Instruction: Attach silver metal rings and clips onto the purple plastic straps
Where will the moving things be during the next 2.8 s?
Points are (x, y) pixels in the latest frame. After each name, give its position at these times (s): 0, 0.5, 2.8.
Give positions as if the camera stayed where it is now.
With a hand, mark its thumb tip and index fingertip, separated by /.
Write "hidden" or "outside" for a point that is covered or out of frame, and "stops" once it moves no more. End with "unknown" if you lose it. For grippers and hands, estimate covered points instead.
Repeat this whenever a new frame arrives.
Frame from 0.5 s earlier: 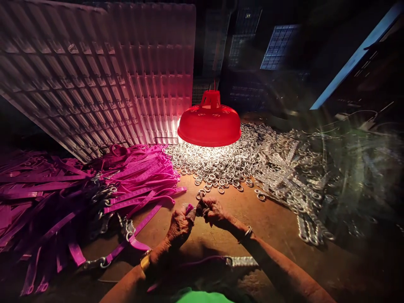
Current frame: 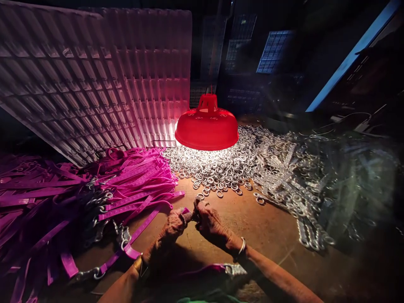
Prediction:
purple plastic strap: (185, 212) (181, 207) (182, 232)
left hand: (192, 212)/(187, 219) (189, 210)/(189, 213) (192, 228)/(192, 238)
right hand: (202, 221)/(195, 214) (204, 180)/(202, 184) (186, 220)/(193, 221)

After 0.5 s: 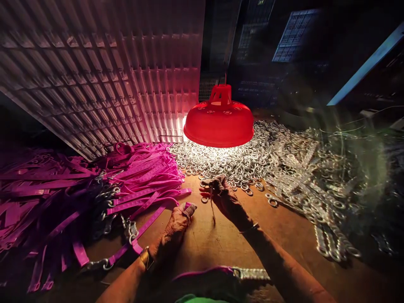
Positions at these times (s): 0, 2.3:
purple plastic strap: (187, 206) (189, 233)
left hand: (196, 210)/(195, 213) (199, 229)/(198, 239)
right hand: (213, 180)/(211, 183) (193, 221)/(200, 222)

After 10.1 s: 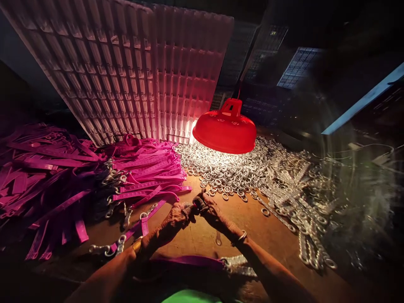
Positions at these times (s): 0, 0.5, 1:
purple plastic strap: (189, 207) (198, 260) (149, 260)
left hand: (197, 209)/(195, 218) (201, 256)/(188, 273) (202, 256)/(195, 277)

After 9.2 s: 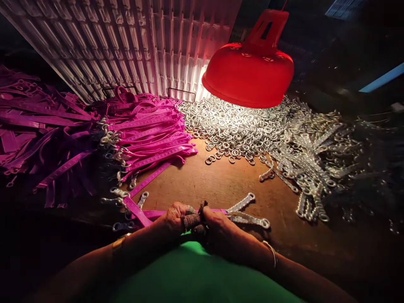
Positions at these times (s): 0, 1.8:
purple plastic strap: (158, 215) (181, 212)
left hand: (206, 218)/(198, 230) (168, 168)/(172, 160)
right hand: (204, 235)/(204, 230) (251, 163)/(242, 160)

